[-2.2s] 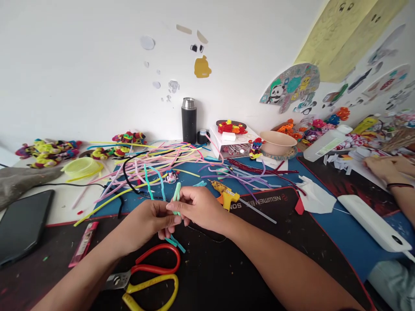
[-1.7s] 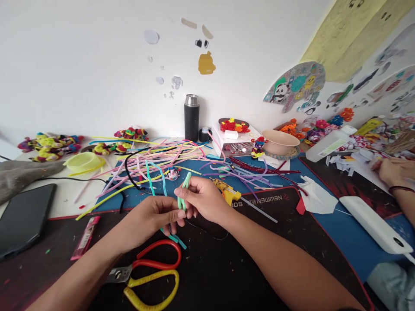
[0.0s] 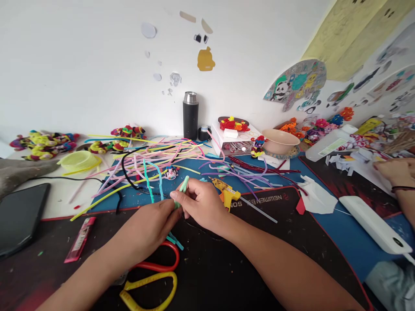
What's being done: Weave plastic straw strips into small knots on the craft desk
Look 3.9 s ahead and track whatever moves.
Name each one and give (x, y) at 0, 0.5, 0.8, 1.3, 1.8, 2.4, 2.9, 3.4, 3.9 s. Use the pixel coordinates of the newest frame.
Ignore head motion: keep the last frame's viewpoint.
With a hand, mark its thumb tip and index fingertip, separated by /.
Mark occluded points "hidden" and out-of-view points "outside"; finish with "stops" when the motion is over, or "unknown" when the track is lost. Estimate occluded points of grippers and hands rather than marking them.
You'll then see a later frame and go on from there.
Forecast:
light green pipe cleaner: (183, 188) (185, 188) (186, 185) (185, 187) (177, 187) (172, 189) (170, 185) (171, 184) (170, 187)
left hand: (181, 210)/(174, 223) (181, 207)/(176, 224) (181, 205)/(176, 220) (180, 203)/(174, 221) (171, 183)/(169, 203) (171, 188)/(167, 188) (165, 186)/(160, 187) stops
right hand: (168, 193)/(181, 202) (169, 190)/(180, 199) (172, 186)/(181, 193) (170, 189)/(175, 195) (170, 184)/(174, 190) (169, 188)/(171, 192) (173, 180)/(175, 187) (179, 175)/(183, 190) (175, 180)/(176, 189)

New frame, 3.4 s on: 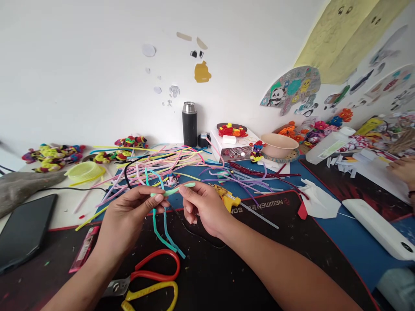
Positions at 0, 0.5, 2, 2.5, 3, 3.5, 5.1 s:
light green pipe cleaner: (171, 192) (170, 195) (178, 200) (176, 204) (172, 200) (169, 194) (169, 198)
left hand: (170, 195)/(163, 193) (167, 194)/(163, 193) (181, 206)/(184, 215) (183, 208)/(186, 217) (174, 201)/(176, 212) (171, 196)/(168, 207) unknown
right hand: (178, 183)/(183, 197) (174, 188)/(177, 196) (172, 189)/(176, 198) (168, 197)/(181, 203) (171, 192)/(181, 200) (174, 194)/(178, 202) (159, 209)/(178, 226)

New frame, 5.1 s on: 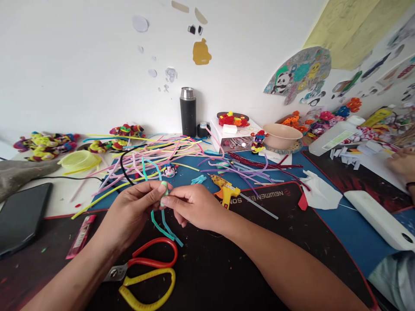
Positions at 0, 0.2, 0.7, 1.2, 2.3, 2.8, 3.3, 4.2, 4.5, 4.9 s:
light green pipe cleaner: (165, 187) (164, 189) (165, 189) (168, 186) (173, 190) (173, 190) (171, 193) (176, 192) (173, 193) (172, 196)
right hand: (154, 199)/(175, 216) (156, 200)/(170, 216) (158, 195)/(179, 208) (167, 187)/(174, 199) (173, 180)/(183, 198) (172, 180)/(184, 198) (169, 187)/(179, 205) (172, 180)/(184, 200) (171, 184)/(179, 203) (170, 190)/(185, 205)

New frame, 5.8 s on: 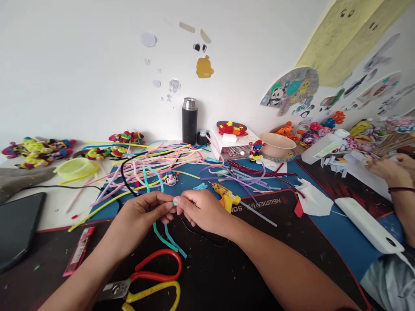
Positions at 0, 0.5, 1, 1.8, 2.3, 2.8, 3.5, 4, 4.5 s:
light green pipe cleaner: (175, 204) (172, 206) (176, 206) (195, 180) hidden hidden hidden hidden hidden
left hand: (182, 204)/(177, 206) (178, 206)/(175, 206) (178, 207)/(175, 214) (194, 182)/(189, 189) (196, 183)/(193, 187) (194, 187)/(193, 188) (189, 182)/(185, 187) (153, 182)/(160, 180) (148, 180)/(156, 181)
right hand: (175, 199)/(180, 214) (172, 200)/(182, 216) (172, 200)/(185, 216) (216, 152)/(209, 174) (215, 152)/(208, 176) (210, 157)/(204, 180) (197, 168)/(199, 188) (192, 175)/(196, 195) (187, 182)/(189, 199)

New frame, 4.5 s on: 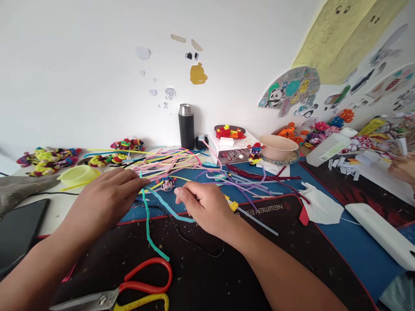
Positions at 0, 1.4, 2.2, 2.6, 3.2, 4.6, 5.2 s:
long light blue pipe cleaner: (157, 196) (117, 199) (96, 178) (135, 201) (140, 223) (123, 225) (129, 228)
left hand: (141, 186)/(150, 187) (149, 206)/(148, 208) (117, 179)/(109, 180) (129, 199)/(135, 204) (144, 219)/(149, 224) (126, 201)/(138, 199) (130, 196)/(137, 202)
right hand: (175, 188)/(178, 205) (157, 221)/(171, 231) (137, 236)/(138, 226) (149, 221)/(142, 206) (149, 229)/(142, 240) (139, 229)/(158, 253) (141, 233)/(154, 255)

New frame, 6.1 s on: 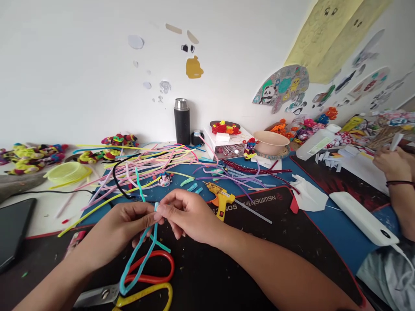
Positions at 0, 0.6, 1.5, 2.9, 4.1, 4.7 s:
long light blue pipe cleaner: (141, 255) (141, 258) (167, 192) (167, 192) (178, 197) (173, 202)
left hand: (171, 223)/(162, 230) (171, 224)/(162, 233) (157, 195)/(151, 205) (155, 205)/(147, 205) (169, 216)/(169, 217) (175, 216)/(173, 221)
right hand: (147, 208)/(160, 211) (149, 215)/(160, 213) (178, 174)/(189, 183) (183, 169)/(193, 178) (185, 168)/(196, 177) (176, 180)/(187, 189)

